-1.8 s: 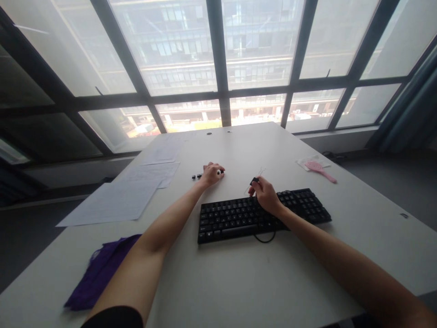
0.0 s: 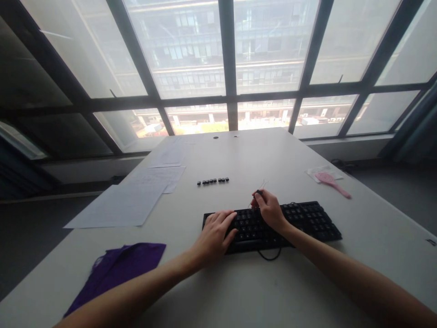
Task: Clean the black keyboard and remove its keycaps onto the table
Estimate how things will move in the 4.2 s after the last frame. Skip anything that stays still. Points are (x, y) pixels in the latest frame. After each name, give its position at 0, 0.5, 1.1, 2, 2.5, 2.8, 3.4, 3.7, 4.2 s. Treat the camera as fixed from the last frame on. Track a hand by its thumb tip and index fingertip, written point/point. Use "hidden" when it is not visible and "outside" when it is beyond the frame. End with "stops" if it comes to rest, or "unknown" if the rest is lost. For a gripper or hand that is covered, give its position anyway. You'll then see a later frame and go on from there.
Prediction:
wire keycap puller: (258, 193) (243, 175) (231, 173) (233, 171) (246, 179) (247, 188) (248, 197) (253, 194) (256, 185)
left hand: (234, 228)/(240, 213) (225, 207)/(229, 201) (222, 182)/(221, 170) (220, 181)/(217, 172) (234, 205)/(238, 207) (237, 209)/(241, 209) (248, 208)/(247, 204) (251, 205)/(250, 204) (250, 203)/(251, 199)
right hand: (255, 192)/(253, 197) (241, 178)/(240, 182) (230, 182)/(228, 175) (231, 175)/(229, 175) (243, 179)/(243, 186) (244, 191)/(245, 198) (248, 201)/(248, 207) (251, 195)/(250, 201) (252, 187)/(252, 194)

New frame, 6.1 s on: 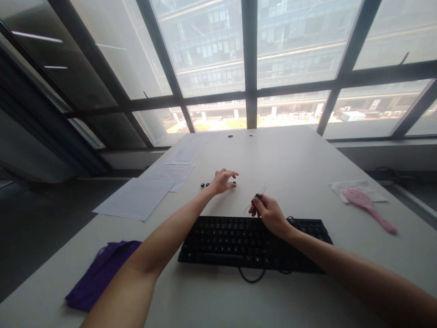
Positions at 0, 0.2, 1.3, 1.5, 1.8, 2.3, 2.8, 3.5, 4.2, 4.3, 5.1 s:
wire keycap puller: (257, 197) (260, 195) (252, 217) (255, 209) (258, 207) (261, 200) (259, 209) (264, 197) stops
black keycap: hidden hidden hidden hidden hidden (250, 217) (250, 218) (250, 212) (242, 181) stops
left hand: (234, 185)/(238, 176) (238, 184)/(242, 176) (247, 222)/(252, 222) (247, 222)/(253, 221) (256, 224)/(256, 220) (254, 220)/(256, 213) (254, 220)/(253, 215) (253, 211)/(252, 208) (242, 185)/(242, 184) stops
right hand: (252, 197)/(252, 209) (256, 193)/(255, 204) (253, 219)/(252, 224) (253, 213)/(255, 219) (256, 210)/(258, 218) (258, 206)/(256, 212) (256, 211)/(253, 217) (260, 198)/(261, 208) stops

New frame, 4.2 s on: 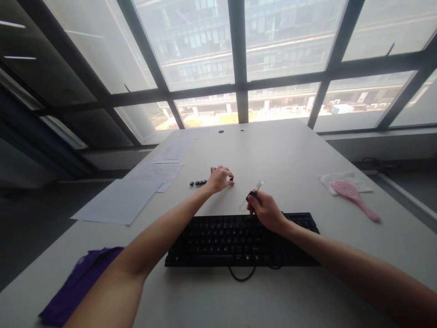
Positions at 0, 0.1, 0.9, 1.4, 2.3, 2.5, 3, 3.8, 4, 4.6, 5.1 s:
wire keycap puller: (253, 193) (252, 194) (252, 194) (252, 194) (254, 192) (257, 188) (258, 195) (254, 205) (259, 197) stops
black keycap: hidden hidden hidden hidden hidden hidden hidden hidden hidden (252, 212) (235, 180)
left hand: (233, 182)/(233, 181) (232, 182)/(232, 180) (232, 183)/(231, 180) (232, 183)/(231, 180) (230, 182)/(232, 173) (232, 186)/(234, 179) (243, 217)/(250, 212) (251, 222)/(252, 219) (253, 219)/(253, 215) (251, 217)/(254, 212) (238, 184)/(238, 182)
right hand: (248, 196)/(250, 205) (248, 196)/(250, 205) (247, 196)/(250, 205) (248, 196)/(250, 205) (249, 193)/(250, 202) (251, 190)/(251, 198) (254, 200)/(255, 207) (252, 210)/(252, 216) (255, 203)/(255, 210) (255, 198)/(255, 207) (255, 196)/(255, 206)

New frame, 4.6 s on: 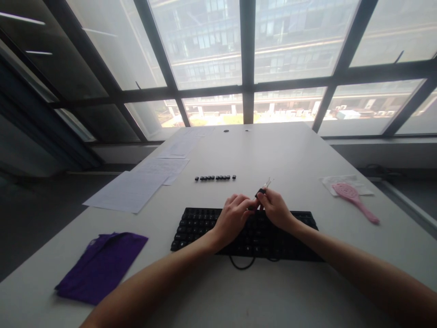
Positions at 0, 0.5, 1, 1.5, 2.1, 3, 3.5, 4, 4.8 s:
black keycap: (254, 207) (240, 176) stops
left hand: (253, 212)/(256, 207) (242, 180)/(242, 178) (239, 178)/(239, 177) (238, 179)/(239, 175) (235, 179)/(234, 177) (235, 179)/(235, 177) (235, 179)/(235, 177) (235, 180)/(236, 176) (248, 210)/(249, 217)

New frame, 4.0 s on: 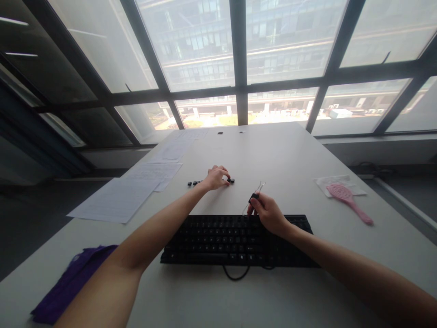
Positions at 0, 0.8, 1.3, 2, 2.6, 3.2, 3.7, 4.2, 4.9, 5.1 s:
wire keycap puller: (255, 196) (260, 197) (254, 201) (255, 207) (261, 197) stops
black keycap: hidden hidden hidden hidden (249, 214) (239, 181) stops
left hand: (229, 184)/(230, 180) (241, 217)/(243, 224) (240, 216)/(244, 221) (249, 221)/(253, 219) (250, 216)/(252, 209) (241, 185)/(242, 183) (238, 182)/(238, 181) (236, 181)/(238, 177) stops
right hand: (250, 198)/(251, 209) (257, 200)/(257, 206) (252, 206)/(254, 213) (252, 210)/(255, 218) (257, 201)/(257, 210) (259, 195)/(259, 206) stops

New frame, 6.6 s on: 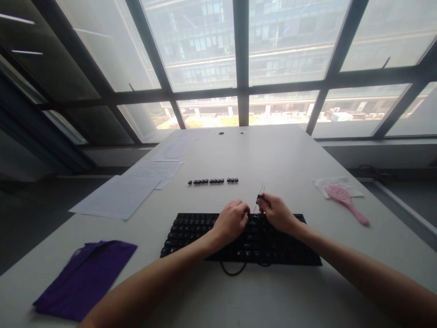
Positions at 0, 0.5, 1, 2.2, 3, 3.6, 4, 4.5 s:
wire keycap puller: (260, 198) (259, 209) (267, 198) (272, 193) (269, 192) stops
black keycap: hidden hidden (255, 209) (253, 201) (246, 180) (245, 179) stops
left hand: (245, 215)/(251, 217) (259, 221)/(259, 220) (259, 214)/(261, 206) (255, 202)/(255, 199) (243, 176)/(246, 175) (244, 181)/(250, 175) (246, 182)/(249, 174) (241, 182)/(246, 172)
right hand: (258, 201)/(261, 210) (258, 211)/(260, 218) (264, 199)/(264, 207) (268, 192)/(266, 203) stops

